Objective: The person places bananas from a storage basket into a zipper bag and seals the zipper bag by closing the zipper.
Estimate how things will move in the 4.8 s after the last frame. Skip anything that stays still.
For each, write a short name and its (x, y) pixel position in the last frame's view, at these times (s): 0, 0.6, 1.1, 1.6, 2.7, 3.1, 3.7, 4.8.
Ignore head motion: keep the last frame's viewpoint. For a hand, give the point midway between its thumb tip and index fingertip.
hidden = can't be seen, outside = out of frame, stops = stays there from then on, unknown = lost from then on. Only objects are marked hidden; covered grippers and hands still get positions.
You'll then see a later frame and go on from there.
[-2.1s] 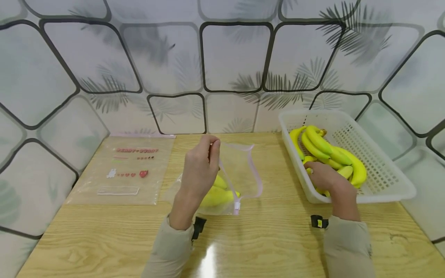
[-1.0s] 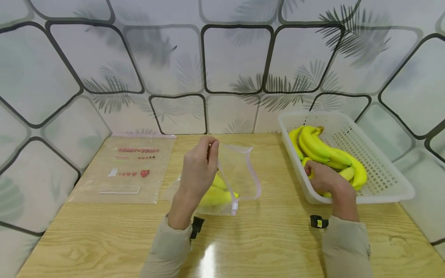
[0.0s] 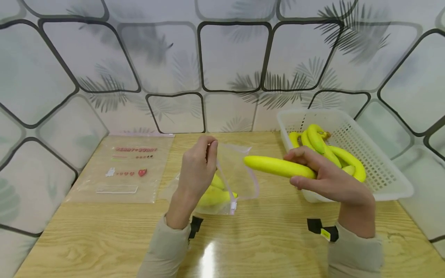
clear zipper bag: (221, 182) (221, 181) (221, 181) (219, 181) (223, 180) (226, 175) (225, 153) (231, 156)
small yellow banana: (280, 166) (254, 171) (247, 173) (242, 178) (236, 187) (232, 183) hidden hidden
left hand: (217, 144) (217, 144) (218, 144) (216, 143) (217, 143) (217, 136) (201, 106) (201, 128)
right hand: (287, 170) (259, 175) (252, 174) (248, 179) (251, 165) (250, 147) (244, 102) unknown

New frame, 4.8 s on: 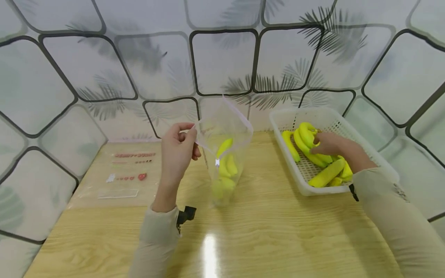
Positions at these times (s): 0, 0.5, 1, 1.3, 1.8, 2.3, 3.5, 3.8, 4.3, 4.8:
clear zipper bag: (225, 153) (225, 154) (223, 153) (224, 153) (225, 153) (227, 153) (223, 164) (222, 164) (220, 165) (218, 163)
long yellow banana: (327, 173) (322, 172) (316, 171) (313, 162) (300, 125) (271, 91) (257, 118) (252, 130) (248, 138) (241, 138)
white plastic basket: (330, 151) (330, 151) (324, 151) (323, 151) (320, 148) stops
left hand: (196, 127) (197, 134) (195, 132) (196, 132) (198, 132) (202, 132) (206, 133) stops

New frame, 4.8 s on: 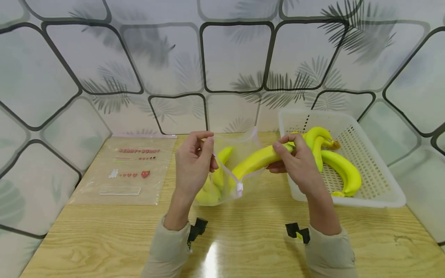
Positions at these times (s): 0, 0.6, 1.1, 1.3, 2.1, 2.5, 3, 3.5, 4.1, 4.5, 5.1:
long yellow banana: (257, 160) (222, 185) stops
right hand: (276, 143) (267, 149) (262, 156) (261, 154) (290, 159) (312, 175) (309, 189) (309, 191) (307, 188) (307, 184) (311, 164)

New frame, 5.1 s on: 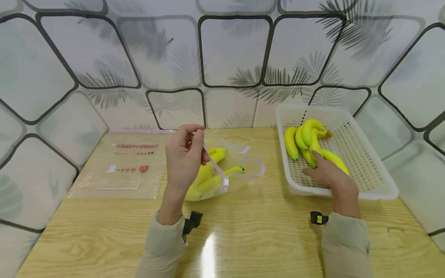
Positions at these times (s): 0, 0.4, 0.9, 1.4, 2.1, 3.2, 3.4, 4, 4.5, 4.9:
bunch of bananas: (311, 139) (311, 139) (311, 139) (308, 135) (309, 138) (310, 143) (307, 141) (308, 135) (301, 138) (306, 134)
right hand: (307, 159) (305, 163) (306, 160) (305, 149) (308, 151) (322, 158) (316, 152) (294, 150) (287, 154) (285, 158)

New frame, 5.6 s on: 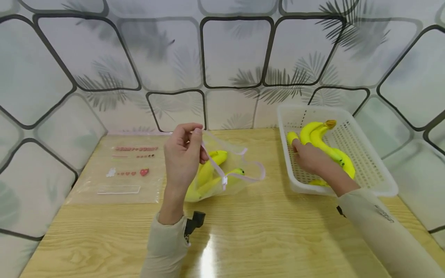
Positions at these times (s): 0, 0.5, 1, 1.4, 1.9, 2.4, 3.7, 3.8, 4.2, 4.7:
curved yellow banana: (293, 141) (303, 124) (290, 141) (281, 152) (259, 170) (251, 170) (242, 180) (244, 181) (245, 191) (246, 186)
right hand: (295, 153) (317, 124) (312, 133) (296, 149) (274, 169) (265, 167) (249, 177) (249, 178) (250, 185) (250, 187)

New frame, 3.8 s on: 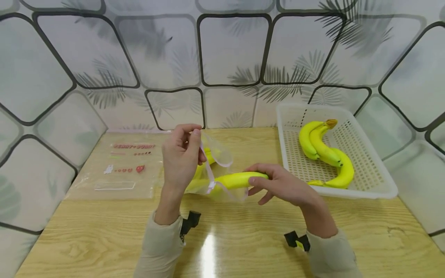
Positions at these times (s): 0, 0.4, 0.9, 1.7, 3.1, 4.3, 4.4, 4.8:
clear zipper bag: (211, 169) (211, 170) (211, 169) (213, 170) (218, 163) (222, 158) (219, 158) (218, 161)
curved yellow banana: (237, 180) (238, 190) (239, 185) (238, 187) (228, 163) (221, 155) stops
left hand: (202, 129) (200, 129) (200, 128) (205, 131) (206, 131) (209, 104) (213, 102) (209, 108)
right hand: (245, 177) (245, 183) (246, 186) (247, 190) (242, 161) (229, 113) (224, 113) (233, 120)

